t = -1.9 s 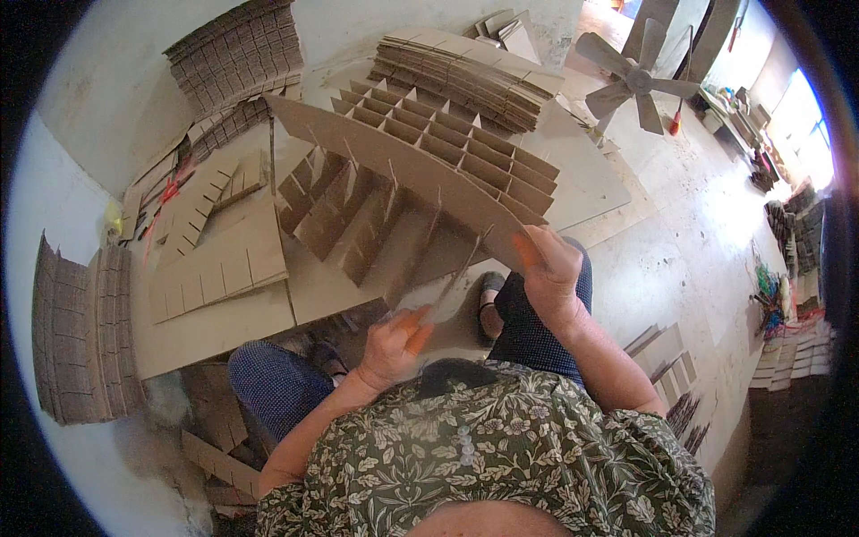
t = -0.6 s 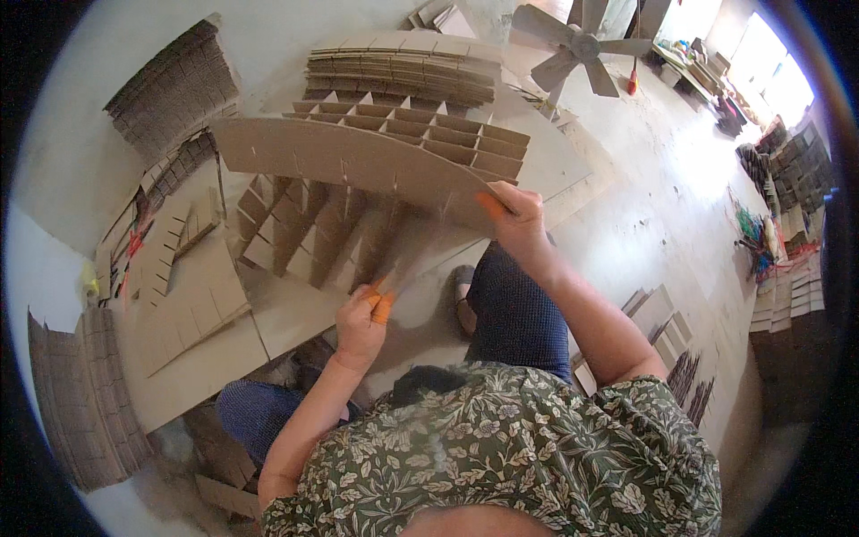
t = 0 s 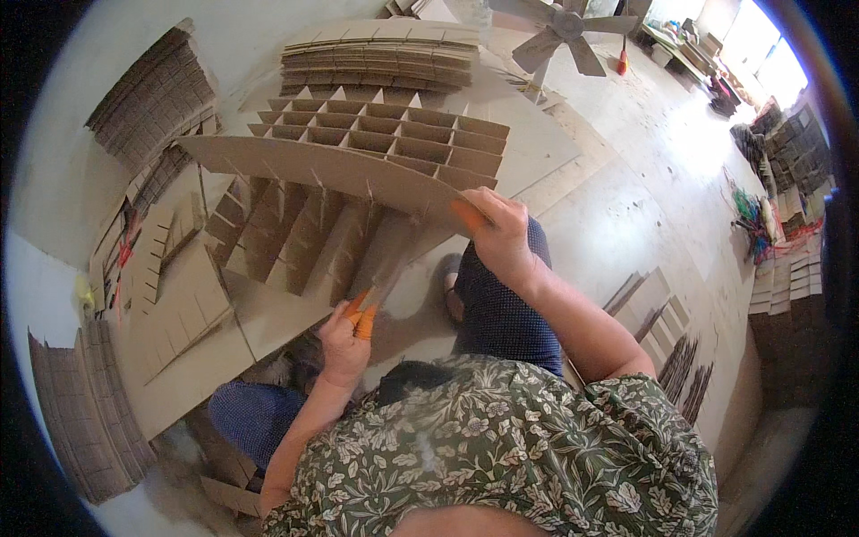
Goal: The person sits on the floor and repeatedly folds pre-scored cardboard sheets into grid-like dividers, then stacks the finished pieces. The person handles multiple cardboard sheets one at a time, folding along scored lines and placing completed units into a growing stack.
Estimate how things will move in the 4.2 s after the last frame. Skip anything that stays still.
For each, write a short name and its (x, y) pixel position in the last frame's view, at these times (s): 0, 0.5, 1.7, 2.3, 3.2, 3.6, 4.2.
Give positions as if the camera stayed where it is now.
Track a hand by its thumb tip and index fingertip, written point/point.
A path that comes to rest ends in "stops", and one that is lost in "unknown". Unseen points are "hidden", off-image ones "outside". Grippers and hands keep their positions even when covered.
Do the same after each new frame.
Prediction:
cardboard grid divider: (362, 181) (353, 188) (317, 186) (317, 186) (348, 175) stops
long slotted cardboard strip: (342, 170) (335, 161) (336, 168) (342, 185) (334, 190) (322, 187) (321, 192)
left hand: (373, 311)/(364, 304) (380, 316)/(372, 303) (223, 147)/(228, 126) (238, 168)/(241, 148) (382, 276)/(373, 268) (318, 277)/(306, 262) (368, 307)/(360, 296)
right hand: (459, 208)/(459, 199) (454, 214)/(454, 208) (458, 198)/(458, 193) (448, 213)/(448, 209) (446, 231)/(447, 223) (451, 241)/(420, 193) (453, 245)/(419, 199)

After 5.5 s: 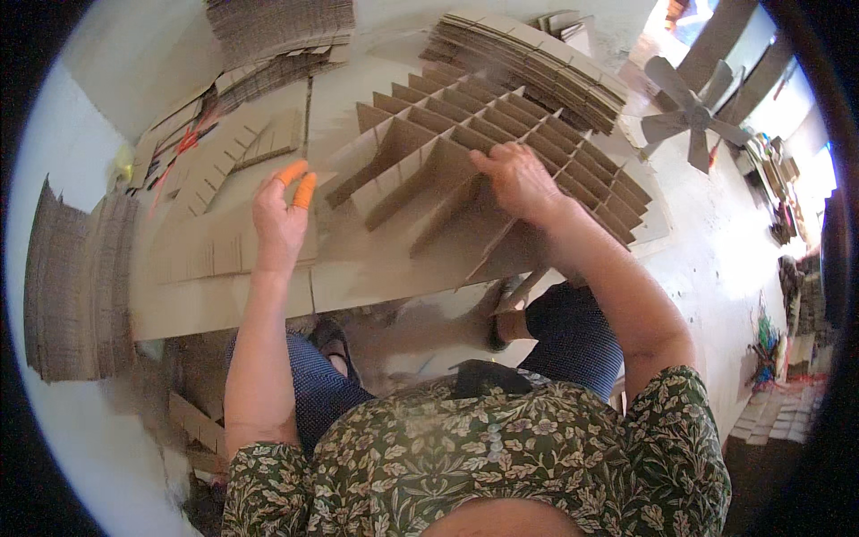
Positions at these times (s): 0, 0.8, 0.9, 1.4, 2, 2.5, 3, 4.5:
cardboard grid divider: (483, 161) (476, 172) (476, 174) (489, 183) stops
long slotted cardboard strip: (228, 244) (225, 236) (224, 239) (223, 243) (217, 209) (538, 116) (522, 157) (495, 188)
left hand: (314, 187)/(300, 166) (302, 242)/(293, 219) (304, 242)/(297, 223) (305, 241)/(292, 210) (247, 205)/(241, 186) (428, 292)/(431, 271) (427, 296)/(434, 282) (435, 179)/(438, 164)
right hand: (496, 180)/(475, 157) (511, 210)/(499, 193) (517, 226)/(509, 214) (518, 286)/(507, 271) (492, 285)/(487, 262) (634, 226)/(628, 208) (609, 244)/(608, 230) (558, 267)/(561, 258)

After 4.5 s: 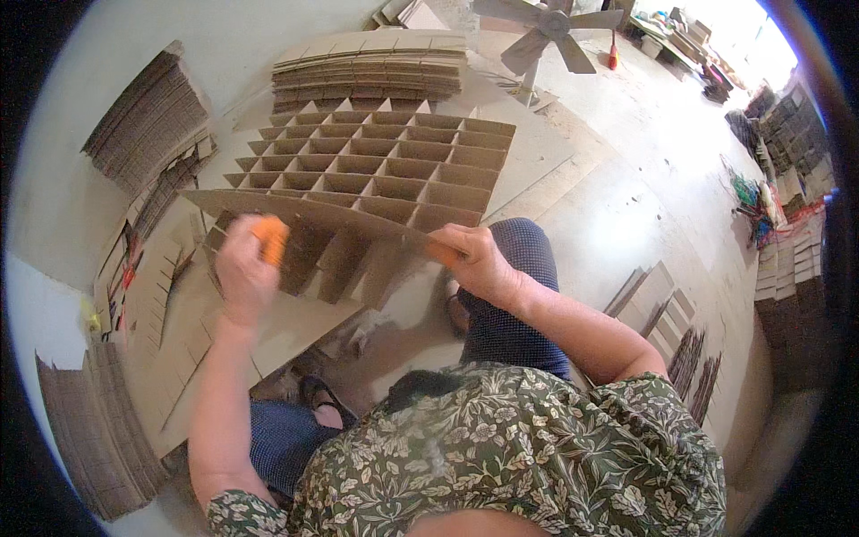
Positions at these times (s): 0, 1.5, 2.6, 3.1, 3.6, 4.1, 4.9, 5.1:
cardboard grid divider: (362, 181) (344, 194) (319, 205) (319, 205) (319, 205) (323, 203) (300, 225) (300, 225)
long slotted cardboard strip: (329, 215) (318, 219) (300, 229) hidden hidden hidden hidden hidden
long slotted cardboard strip: (185, 362) (185, 362) (160, 329) (273, 188) (309, 242) (310, 237) (294, 255) (294, 255)
long slotted cardboard strip: hidden hidden (183, 364) (183, 364) (183, 364) (183, 364) (176, 368) (149, 366)
left hand: (277, 234)/(274, 221) (302, 305)/(287, 293) (190, 327)/(177, 308) (335, 347)/(325, 330) (361, 353)/(361, 338) (284, 336)/(274, 319) (196, 314)/(192, 311) (171, 327)/(160, 316)
right hand: (432, 252)/(429, 243) (460, 247)/(428, 217) (382, 279)/(374, 250) (442, 219)/(433, 204) (428, 242)/(424, 233) (437, 246)/(438, 243) (442, 263)/(441, 232) (397, 285)/(388, 259)

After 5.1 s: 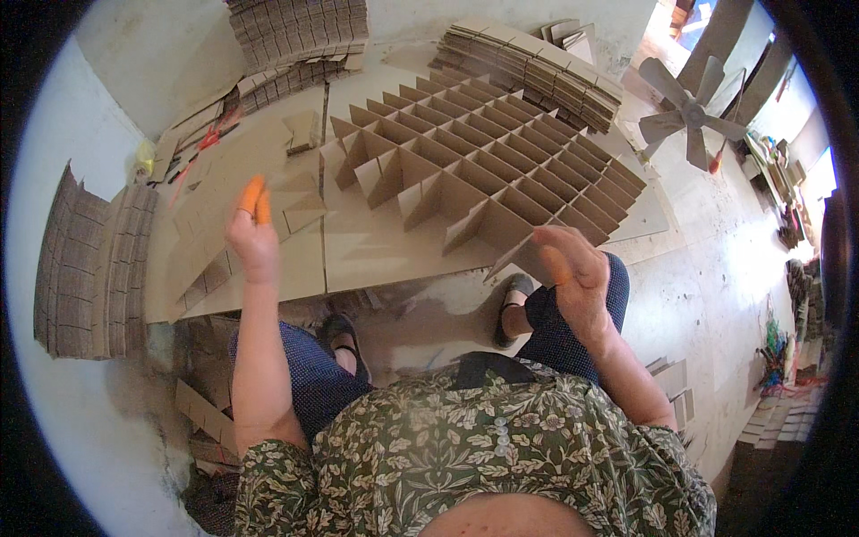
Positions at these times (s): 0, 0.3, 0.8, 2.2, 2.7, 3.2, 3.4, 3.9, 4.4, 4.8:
cardboard grid divider: (483, 168) (483, 168) (483, 168) (483, 168) (483, 168) (493, 165) (491, 163) (491, 174) (483, 171) (499, 188)
long slotted cardboard strip: (228, 215) (366, 220) (479, 173) (465, 172) (451, 187) (447, 189) (445, 180) (443, 211) (434, 204) hidden
left hand: (263, 194)/(258, 179) (434, 294)/(442, 269) (385, 242)/(387, 224) (328, 154)/(324, 133) (343, 118)/(348, 100) (339, 163)/(337, 167) (331, 165)/(326, 164) (349, 181)/(330, 158) (400, 222)/(386, 196) (399, 219)/(379, 192)
right hand: (541, 255)/(542, 230) (489, 222)/(474, 220) (575, 249)/(575, 237) (557, 267)/(560, 261) (552, 273)/(554, 266) (550, 281)/(551, 274) (553, 285)/(553, 277) (542, 282)/(541, 279) (606, 195)/(624, 186) (560, 216)/(571, 210)

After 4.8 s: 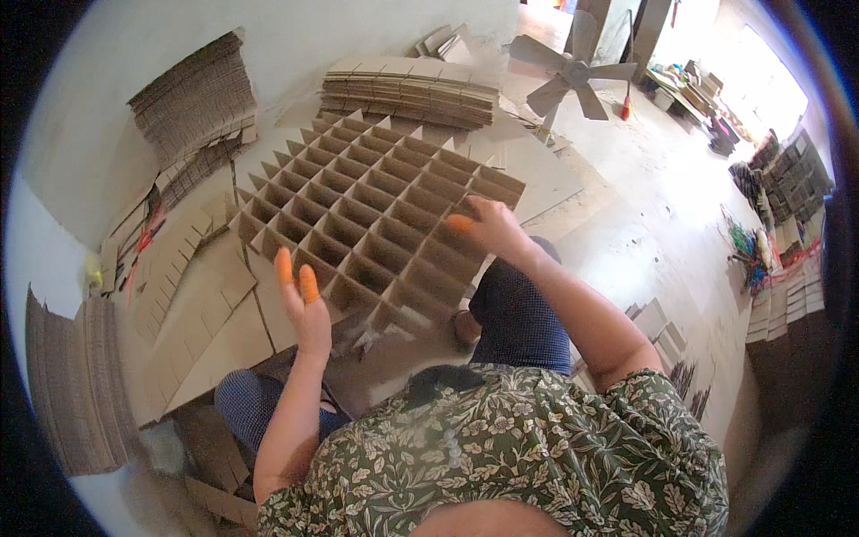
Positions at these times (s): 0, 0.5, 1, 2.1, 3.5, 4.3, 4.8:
cardboard grid divider: (376, 215) (365, 221) (301, 261) (659, 197) (647, 436) (665, 378) (665, 378)
left hand: (304, 269)/(284, 250) (340, 309)/(327, 279) (351, 365)/(313, 321) (346, 304)/(352, 299) (352, 354)/(352, 347) (326, 287)/(333, 280) (379, 167)/(378, 157)
right hand: (449, 219)/(464, 209) (360, 317)/(391, 254) (349, 329)/(354, 311) (662, 283)/(676, 247) (629, 448)/(644, 442) (461, 117)/(491, 118) (464, 97)/(469, 105)

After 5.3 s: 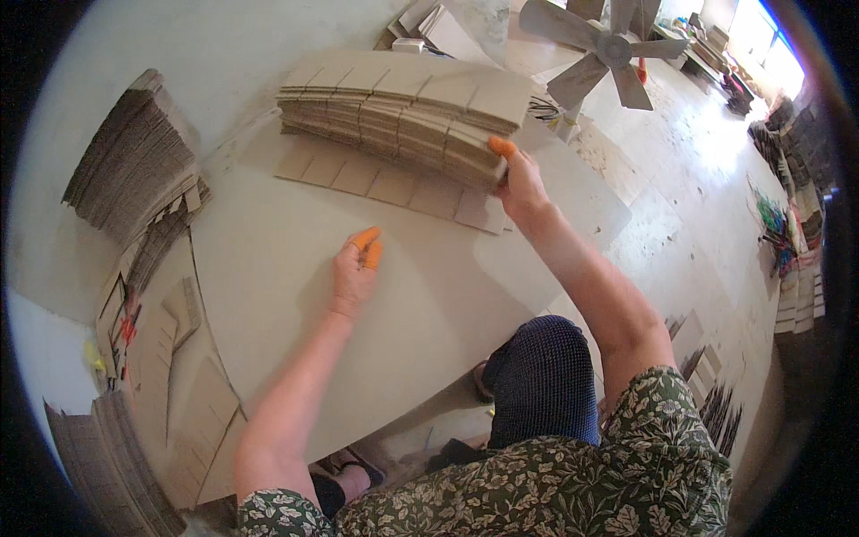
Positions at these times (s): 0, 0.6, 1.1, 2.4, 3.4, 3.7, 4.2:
bundle of slotted cardboard strips: (403, 114) (392, 176) (292, 339) (218, 403) stops
cardboard strip with many slots: hidden hidden hidden (151, 363) (152, 342) (151, 320) (286, 354)
left hand: (377, 244)/(376, 234) (355, 204)/(370, 211) (284, 392)/(297, 374) (195, 308)/(166, 306) (218, 301)/(210, 305) (164, 273)/(166, 271) (374, 431)/(378, 420)
right hand: (495, 142)/(492, 149) (515, 215)/(510, 202) (474, 323)/(451, 293) (388, 380)/(380, 377) (379, 388)/(372, 386) (377, 387)/(371, 383) (379, 358)/(368, 352)

